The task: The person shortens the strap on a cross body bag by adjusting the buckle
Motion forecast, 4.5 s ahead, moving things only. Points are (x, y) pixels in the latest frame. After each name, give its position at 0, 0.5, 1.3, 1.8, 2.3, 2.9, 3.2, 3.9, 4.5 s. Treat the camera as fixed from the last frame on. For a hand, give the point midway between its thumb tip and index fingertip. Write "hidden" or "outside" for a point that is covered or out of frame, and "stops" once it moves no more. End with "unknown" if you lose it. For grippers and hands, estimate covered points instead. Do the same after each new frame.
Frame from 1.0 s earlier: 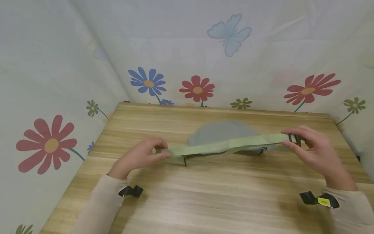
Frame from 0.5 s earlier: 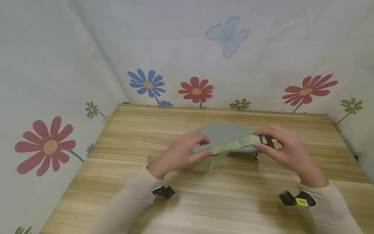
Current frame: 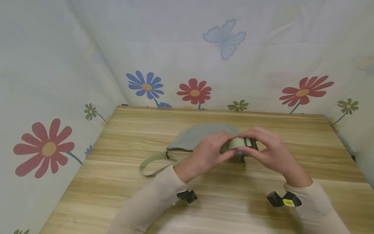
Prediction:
gray crossbody bag with green strap: (206, 136) (210, 134) (219, 135) (215, 137) (221, 137) (221, 137) (220, 136) (218, 137) (215, 140)
left hand: (233, 145) (214, 146) (185, 145) (174, 145) (169, 147) (163, 144) (162, 142) (162, 153) (162, 160)
right hand: (234, 144) (243, 142) (265, 141) (272, 143) (285, 141) (285, 143) (280, 140) (269, 153) (262, 165)

